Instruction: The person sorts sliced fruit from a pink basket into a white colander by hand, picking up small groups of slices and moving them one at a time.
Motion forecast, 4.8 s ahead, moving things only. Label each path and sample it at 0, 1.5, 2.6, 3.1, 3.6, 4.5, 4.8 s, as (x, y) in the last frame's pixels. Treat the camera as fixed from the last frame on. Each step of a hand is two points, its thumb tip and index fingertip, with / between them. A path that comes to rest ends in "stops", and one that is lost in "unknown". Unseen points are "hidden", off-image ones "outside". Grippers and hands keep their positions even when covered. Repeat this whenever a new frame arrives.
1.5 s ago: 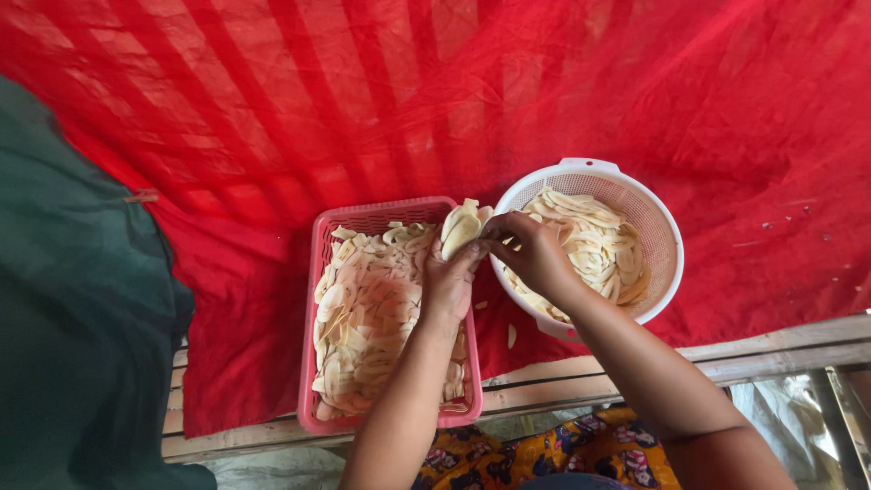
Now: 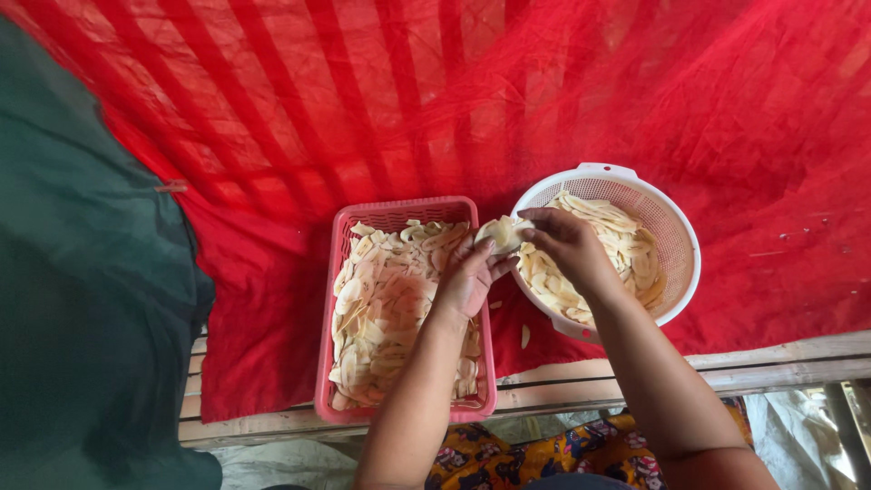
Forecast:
small stack of pale fruit slices: (505, 234) (538, 254) hidden hidden hidden hidden hidden
large handful of pale fruit slices: hidden hidden hidden (403, 283) (379, 241) (416, 225) (427, 217)
left hand: (488, 239)/(495, 223) (520, 259)/(528, 260) (399, 300)/(395, 271) (404, 301)/(400, 277) (364, 238)/(370, 229) (384, 236)/(405, 214) (395, 237)/(418, 224)
right hand: (530, 231)/(526, 212) (592, 231)/(587, 207) (587, 271)/(583, 266) (584, 274)/(579, 268) (580, 277)/(575, 268) (442, 265)/(430, 244) (433, 253)/(418, 230)

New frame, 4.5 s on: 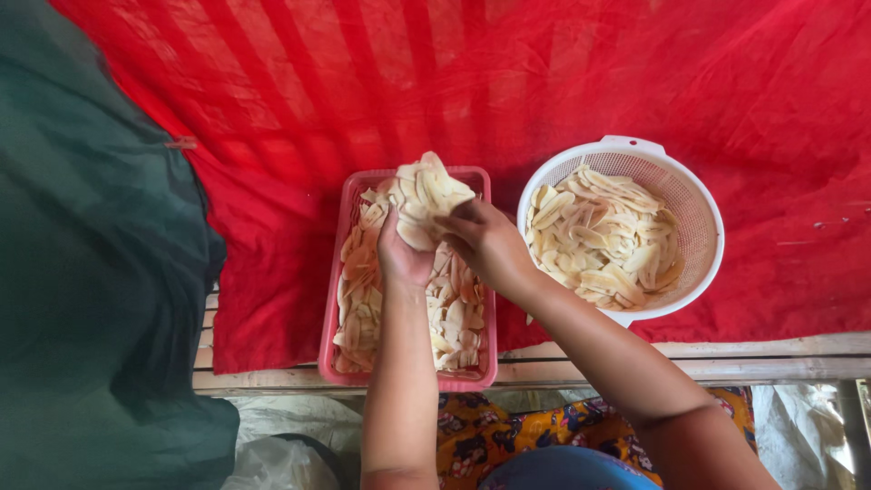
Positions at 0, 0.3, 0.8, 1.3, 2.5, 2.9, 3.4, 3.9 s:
large handful of pale fruit slices: (426, 197) (438, 190) (437, 195) (441, 199) (437, 194) (433, 196) (440, 191) (449, 200)
left hand: (393, 207)/(416, 186) (404, 209)/(428, 196) (437, 221)/(445, 209) (424, 214)/(429, 185) (408, 214)/(431, 187) (421, 211)/(423, 183) (442, 212)/(449, 197) (434, 217)/(433, 192)
right hand: (449, 240)/(438, 218) (442, 227)/(427, 202) (450, 211)/(444, 193) (533, 191)/(526, 177) (456, 229)/(454, 216) (548, 191)/(545, 180) (468, 208)/(469, 194) (594, 185)/(599, 157)

